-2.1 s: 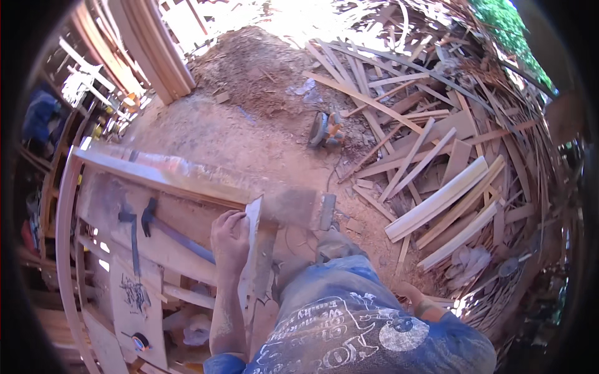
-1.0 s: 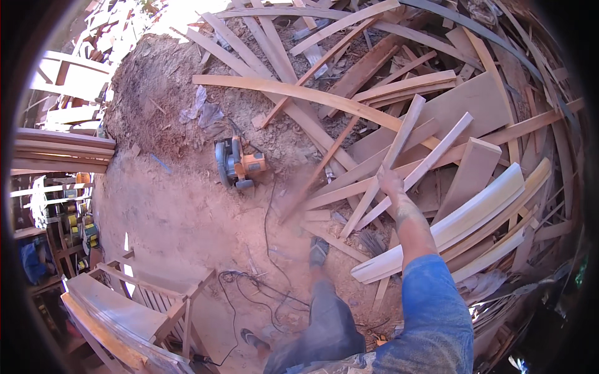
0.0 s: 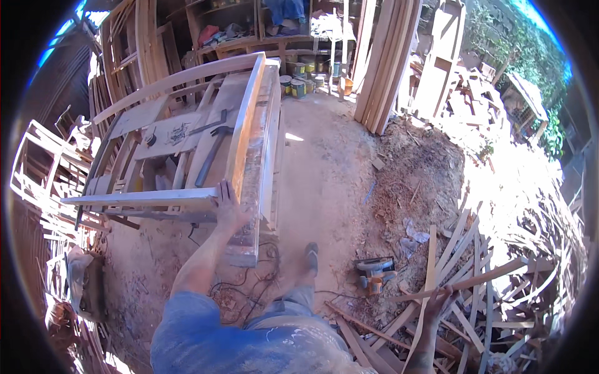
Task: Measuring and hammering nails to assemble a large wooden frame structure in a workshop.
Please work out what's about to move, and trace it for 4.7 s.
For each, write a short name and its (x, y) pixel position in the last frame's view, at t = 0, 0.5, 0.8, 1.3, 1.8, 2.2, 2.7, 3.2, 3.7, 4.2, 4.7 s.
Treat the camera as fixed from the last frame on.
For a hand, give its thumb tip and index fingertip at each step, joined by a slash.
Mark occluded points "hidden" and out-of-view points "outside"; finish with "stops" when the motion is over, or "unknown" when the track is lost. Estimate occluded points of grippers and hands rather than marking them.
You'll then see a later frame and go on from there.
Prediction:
long thin wooden slat: (459, 285) (363, 94) (202, 116) (215, 61) (223, 126) (197, 101) (201, 115) (207, 107) (207, 107) (206, 121) (211, 142)
large wooden frame: (243, 126) (259, 129) (261, 135) (261, 135) (261, 135) (261, 135) (261, 135) (262, 138) (274, 145) (272, 130) (277, 134)
left hand: (249, 206)/(226, 180) (248, 211)/(230, 190) (245, 208)/(231, 197) (203, 209)/(195, 210) (149, 225)/(150, 233) (135, 223)/(132, 225) (136, 223)/(131, 230) (244, 142)/(232, 145) (263, 145)/(250, 150) (151, 195)/(149, 207) (144, 212)/(142, 220)
right hand: (437, 287)/(448, 283) (357, 108)/(347, 86) (240, 115)/(214, 112) (222, 126)/(206, 119) (284, 90)/(273, 86) (258, 82)/(248, 75) (261, 81)/(253, 76) (264, 67)/(252, 67) (271, 71)/(262, 69) (276, 81)/(263, 78) (274, 82)/(263, 78)

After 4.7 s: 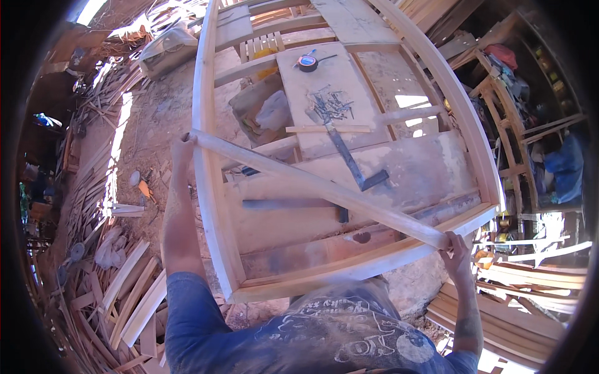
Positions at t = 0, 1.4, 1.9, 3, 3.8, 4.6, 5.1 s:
claw hammer: (299, 203) (299, 203) (299, 203) (299, 199) (364, 275) (473, 291) (480, 271)
large wooden frame: (370, 265) (370, 265) (370, 265) (370, 265) (384, 259) (386, 250) (386, 250)
left hand: (198, 133)/(194, 131) (292, 185)/(300, 176) (282, 238)/(289, 239) (250, 252)/(253, 253) (215, 250)/(219, 251) (433, 227)/(436, 222) (436, 228)/(441, 225)
right hand: (442, 249)/(448, 229) (340, 118)/(340, 119) (346, 105)/(351, 104) (298, 211)/(299, 198) (368, 294)/(357, 272) (468, 316)/(468, 306) (474, 298)/(476, 299)

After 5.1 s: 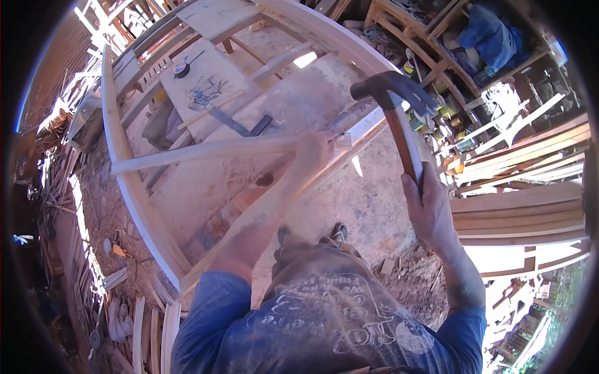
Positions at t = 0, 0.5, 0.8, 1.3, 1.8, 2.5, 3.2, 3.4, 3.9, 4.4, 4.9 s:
long thin wooden slat: (232, 147) (232, 147) (232, 145) (233, 144) (232, 149) (234, 149) (220, 136) stops
claw hammer: (407, 150) (386, 164) (416, 191) (404, 157) (534, 141) (437, 143) (392, 163) (397, 157) (384, 143) (287, 136) (214, 149)
left hand: (338, 136)/(342, 131) (340, 134)/(343, 126) (291, 125)/(276, 125) (292, 129)/(270, 133) (289, 132)/(279, 126) (290, 132)/(272, 138) (328, 239)/(335, 229) (341, 247)/(343, 240) (330, 261)/(328, 255) (237, 250)/(235, 241) (114, 205)/(115, 204)
right hand: (406, 174)/(415, 177) (392, 173)/(402, 178) (416, 197)/(417, 209) (403, 170)/(411, 177) (486, 144)/(476, 141) (442, 161)/(446, 165) (394, 175)/(400, 172) (400, 174)/(408, 166) (393, 157)/(399, 157) (301, 153)/(311, 156) (221, 158)/(231, 161)

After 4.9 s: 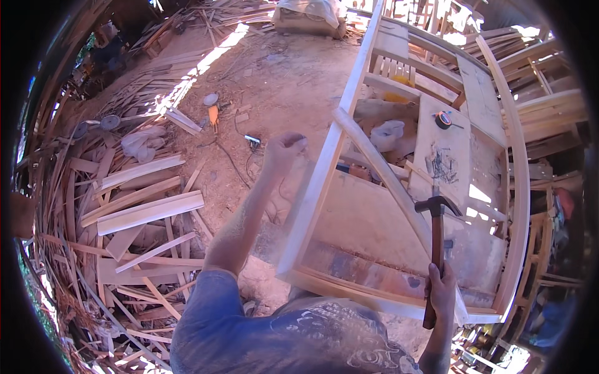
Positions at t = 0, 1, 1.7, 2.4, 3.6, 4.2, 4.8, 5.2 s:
claw hammer: (437, 251) (402, 114) (375, 115) (475, 311) (495, 273) (476, 267) (455, 241) (438, 213)
metal try square: (447, 245) (447, 245) (447, 245) (449, 235) (343, 240) (320, 222) (314, 230) (316, 229)
left hand: (308, 140)/(308, 138) (339, 110)/(341, 108) (340, 113)/(344, 109) (447, 207)/(444, 199) (356, 265)/(357, 256) (331, 273)/(332, 267) (331, 272)/(328, 268) (332, 274)/(329, 271)
right hand: (433, 260)/(431, 266) (400, 133)/(404, 141) (375, 130)/(383, 135) (471, 311)/(464, 314) (491, 277)/(487, 280) (471, 271)/(466, 274) (450, 245)/(445, 250) (431, 222)/(426, 227)

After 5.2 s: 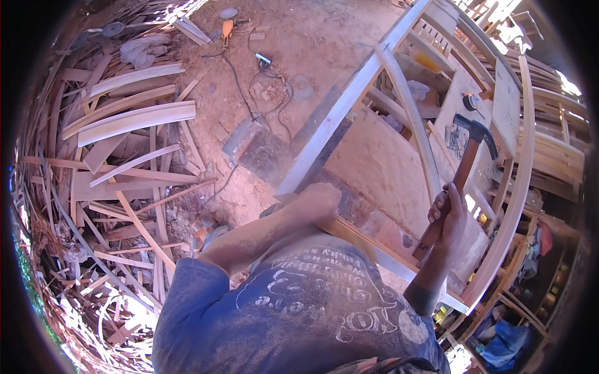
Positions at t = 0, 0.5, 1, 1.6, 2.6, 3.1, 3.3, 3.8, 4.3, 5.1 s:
claw hammer: (461, 176) (461, 177) (459, 174) (548, 54) (538, 57) (406, 86) (448, 115) (455, 173) (456, 179) (456, 179)
metal try square: (328, 152) (330, 150) (331, 148) (328, 149) (327, 151) (326, 152) (321, 149) (337, 144) (445, 169) (447, 147)
large wooden frame: (374, 251) (373, 252) (372, 254) (371, 256) (374, 256) (371, 255) (374, 252) (374, 252) (374, 252) (370, 238)
left hand: (332, 207)/(328, 203) (330, 208)/(324, 207) (333, 206)/(325, 205) (332, 209)/(324, 212) (332, 208)/(326, 210) (330, 210)/(328, 205) (330, 204)/(322, 204) (365, 216)/(359, 211) (462, 223)/(458, 218) (325, 190)/(324, 185)
right hand: (454, 182)/(446, 185) (456, 178)/(449, 182) (453, 177)/(448, 181) (524, 42)/(513, 47) (485, 46)/(483, 56) (405, 98)/(414, 100) (443, 137)/(445, 140) (453, 191)/(461, 184) (465, 232)/(468, 226) (456, 272)/(457, 269)

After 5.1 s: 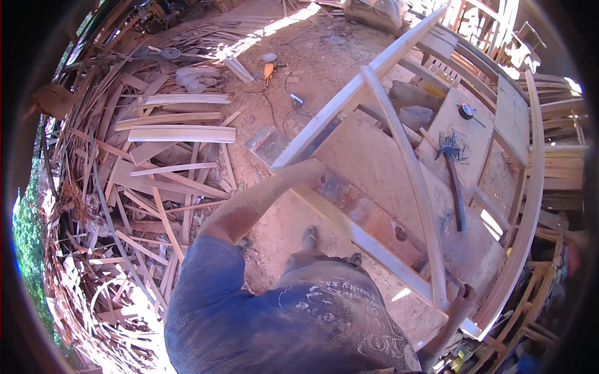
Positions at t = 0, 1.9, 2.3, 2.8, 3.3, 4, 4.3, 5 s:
large wooden frame: (370, 245) (378, 251) (378, 251) (379, 251) (378, 249) (370, 247) (364, 251) (392, 268)
left hand: (322, 183)/(322, 180) (323, 190)/(328, 187) (322, 189)/(326, 187) (323, 189)/(327, 186) (322, 190)/(325, 187) (327, 189)/(327, 184) (322, 186)/(316, 183) (455, 193)/(450, 189)
right hand: (464, 285)/(467, 284) (471, 291)/(470, 294) (472, 291)/(470, 293) (472, 292)/(471, 295) (472, 292)/(471, 294) (470, 292)/(470, 296) (465, 290)/(467, 292) (460, 281)/(458, 284)

